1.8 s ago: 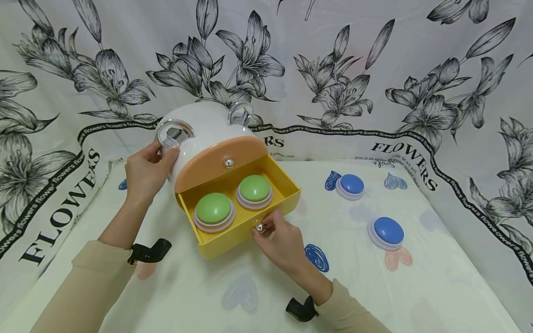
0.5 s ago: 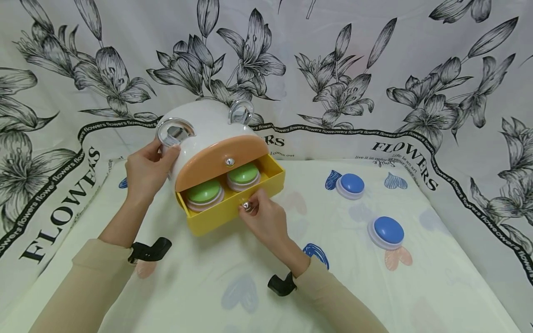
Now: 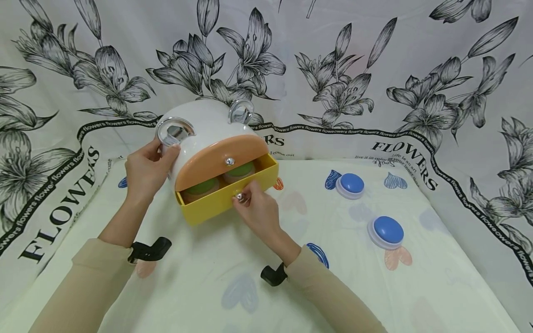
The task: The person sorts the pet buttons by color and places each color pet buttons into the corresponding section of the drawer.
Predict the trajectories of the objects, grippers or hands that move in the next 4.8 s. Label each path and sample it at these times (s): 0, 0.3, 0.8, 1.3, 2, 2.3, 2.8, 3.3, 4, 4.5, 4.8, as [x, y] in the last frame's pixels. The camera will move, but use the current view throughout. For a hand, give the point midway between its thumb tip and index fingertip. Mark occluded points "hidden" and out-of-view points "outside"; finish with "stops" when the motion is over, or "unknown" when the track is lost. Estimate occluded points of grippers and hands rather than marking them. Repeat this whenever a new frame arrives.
yellow drawer: [228, 196] [225, 192] [223, 189] stops
right hand: [232, 197] [229, 193] [225, 187] [223, 184] [224, 184] [225, 187] [229, 200] [226, 203] [227, 203] [229, 206] [232, 210]

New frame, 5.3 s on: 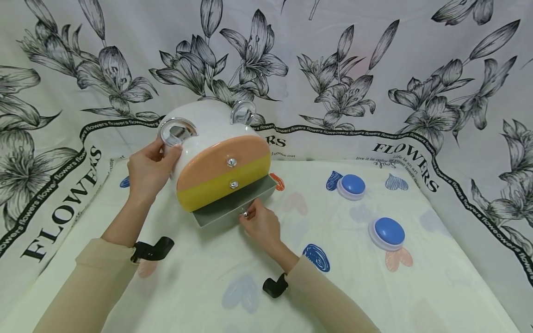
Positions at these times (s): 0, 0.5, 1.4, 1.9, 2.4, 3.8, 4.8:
grey-green drawer: [234, 208] [236, 212] [241, 217] [242, 219] stops
right hand: [238, 216] [244, 223] [251, 236] [254, 241] [257, 246] [309, 223] [387, 219]

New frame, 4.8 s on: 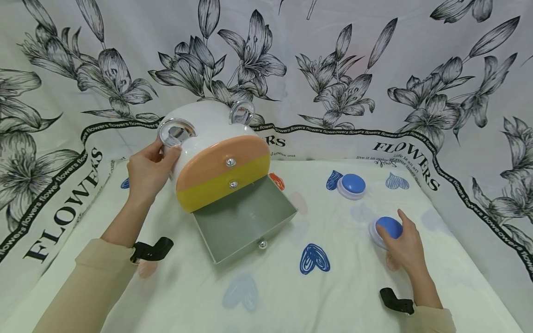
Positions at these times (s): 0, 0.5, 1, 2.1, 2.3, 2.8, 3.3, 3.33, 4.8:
blue pet button: [387, 230] [388, 231] [389, 231] [353, 203] [342, 199] [311, 194] [283, 195] [280, 195] [237, 210]
right hand: [387, 218] [389, 230] [390, 230] [352, 202] [340, 199] [308, 192] [278, 193] [276, 194] [232, 208]

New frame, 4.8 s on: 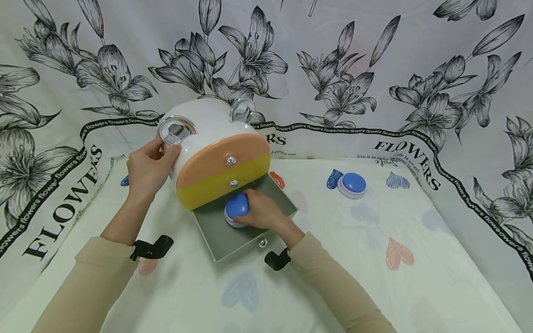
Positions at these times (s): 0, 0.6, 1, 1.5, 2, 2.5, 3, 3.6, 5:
blue pet button: [352, 184] [352, 184] [352, 184] [352, 184] [352, 184] [352, 184] [352, 184] [354, 183] [341, 173]
right hand: [232, 206] [231, 205] [232, 204] [248, 194] [285, 174] [326, 164] [343, 172] [353, 180] [339, 171]

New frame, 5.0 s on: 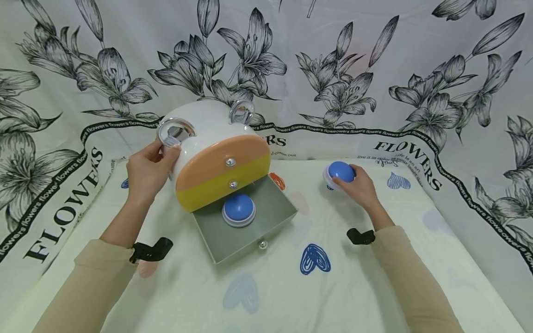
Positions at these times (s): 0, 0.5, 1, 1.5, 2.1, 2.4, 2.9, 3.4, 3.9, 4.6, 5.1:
blue pet button: [340, 174] [319, 171] [290, 185] [271, 198] [264, 209] [262, 211] [258, 215] [255, 218] stops
right hand: [339, 171] [317, 170] [289, 183] [268, 194] [261, 208] [259, 211] [255, 214] [252, 216] [251, 210] [265, 225] [263, 245]

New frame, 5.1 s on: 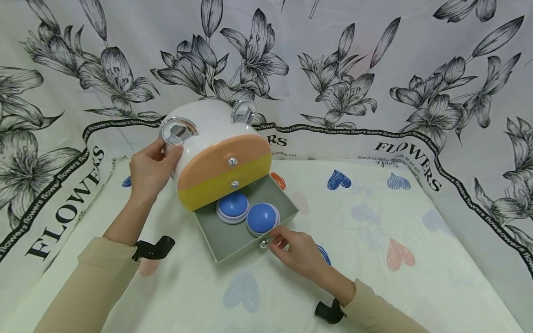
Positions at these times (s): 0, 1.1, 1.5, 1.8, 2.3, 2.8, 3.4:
grey-green drawer: [239, 232] [239, 232] [236, 228] [234, 224] [231, 216] [228, 209] [225, 205]
right hand: [264, 244] [257, 247] [253, 239] [249, 232] [241, 221] [235, 212] [230, 206]

